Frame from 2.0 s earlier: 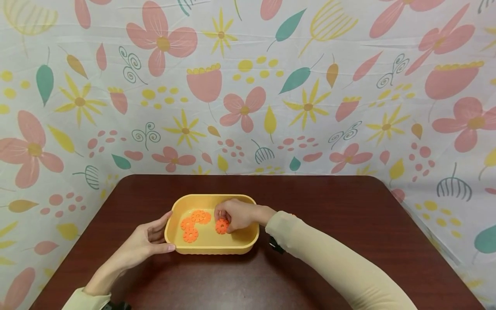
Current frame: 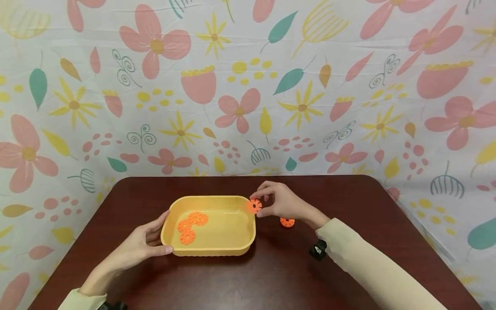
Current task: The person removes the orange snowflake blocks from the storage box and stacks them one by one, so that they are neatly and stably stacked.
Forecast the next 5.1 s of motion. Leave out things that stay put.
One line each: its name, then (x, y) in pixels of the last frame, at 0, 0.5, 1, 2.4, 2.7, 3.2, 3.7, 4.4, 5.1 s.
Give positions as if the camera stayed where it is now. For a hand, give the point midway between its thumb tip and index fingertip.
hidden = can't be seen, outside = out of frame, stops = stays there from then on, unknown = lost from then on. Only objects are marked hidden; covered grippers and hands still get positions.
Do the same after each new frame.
orange snowflake block: (255, 206) (276, 209) (290, 215) (287, 219) stops
right hand: (261, 208) (283, 211) (298, 215) (296, 221) (295, 221) (296, 221) (296, 220) (271, 215) (219, 226)

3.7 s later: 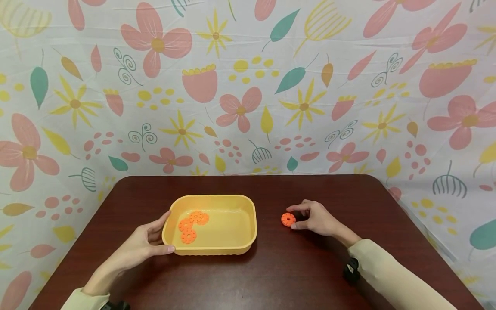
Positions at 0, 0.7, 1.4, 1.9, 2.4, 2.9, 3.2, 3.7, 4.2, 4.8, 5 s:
orange snowflake block: (188, 236) (188, 236) (188, 236) (188, 236) (188, 236) (189, 237) (190, 238) (197, 238) (205, 236) stops
right hand: (297, 219) (272, 214) (220, 225) (203, 232) (198, 238) (197, 237) (200, 238) (213, 237) stops

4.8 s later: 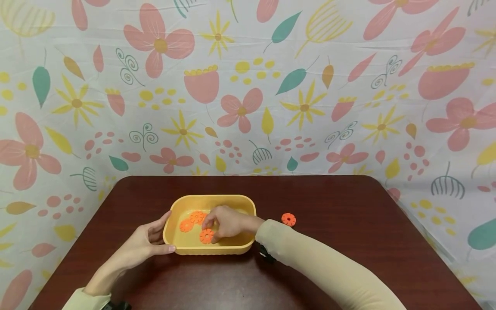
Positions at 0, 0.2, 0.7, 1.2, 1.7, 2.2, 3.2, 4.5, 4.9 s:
orange snowflake block: (207, 236) (207, 235) (206, 233) (208, 234) (210, 228) (231, 218) (289, 217) stops
right hand: (216, 237) (216, 237) (214, 236) (215, 237) (217, 230) (238, 219) (296, 217) stops

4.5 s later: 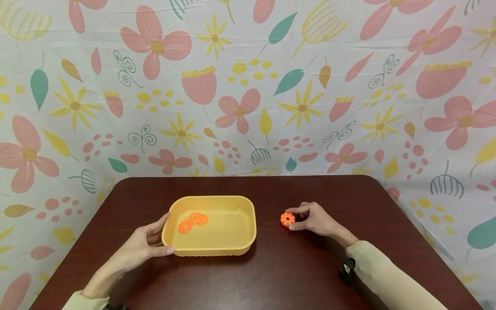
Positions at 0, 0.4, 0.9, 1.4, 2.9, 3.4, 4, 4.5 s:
orange snowflake block: (201, 220) (201, 220) (201, 220) (201, 220) (201, 220) (201, 220) (201, 218) (200, 233)
right hand: (296, 220) (296, 220) (297, 220) (296, 211) (219, 221) (215, 224) (213, 224) (213, 233)

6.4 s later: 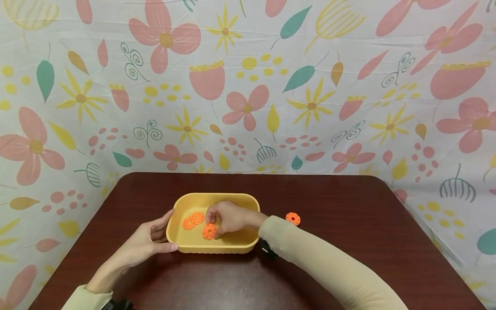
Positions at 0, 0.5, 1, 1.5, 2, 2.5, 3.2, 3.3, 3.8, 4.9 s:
orange snowflake block: (209, 231) (209, 230) (210, 228) (216, 223) (233, 220) (250, 216) (290, 212) (293, 211) (294, 216) (293, 218)
right hand: (220, 232) (216, 231) (218, 230) (223, 225) (239, 221) (258, 218) (297, 213) (300, 213) (303, 217) (302, 219)

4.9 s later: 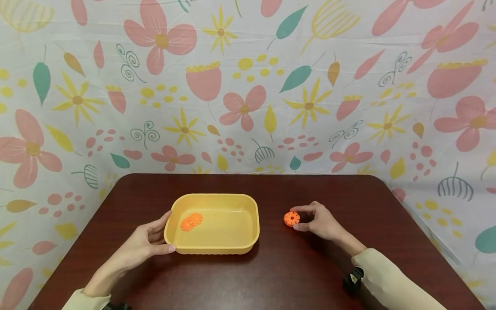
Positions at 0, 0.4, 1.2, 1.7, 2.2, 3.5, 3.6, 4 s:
right hand: (300, 219) (299, 220) (299, 219) (300, 220) (302, 216) (215, 222) stops

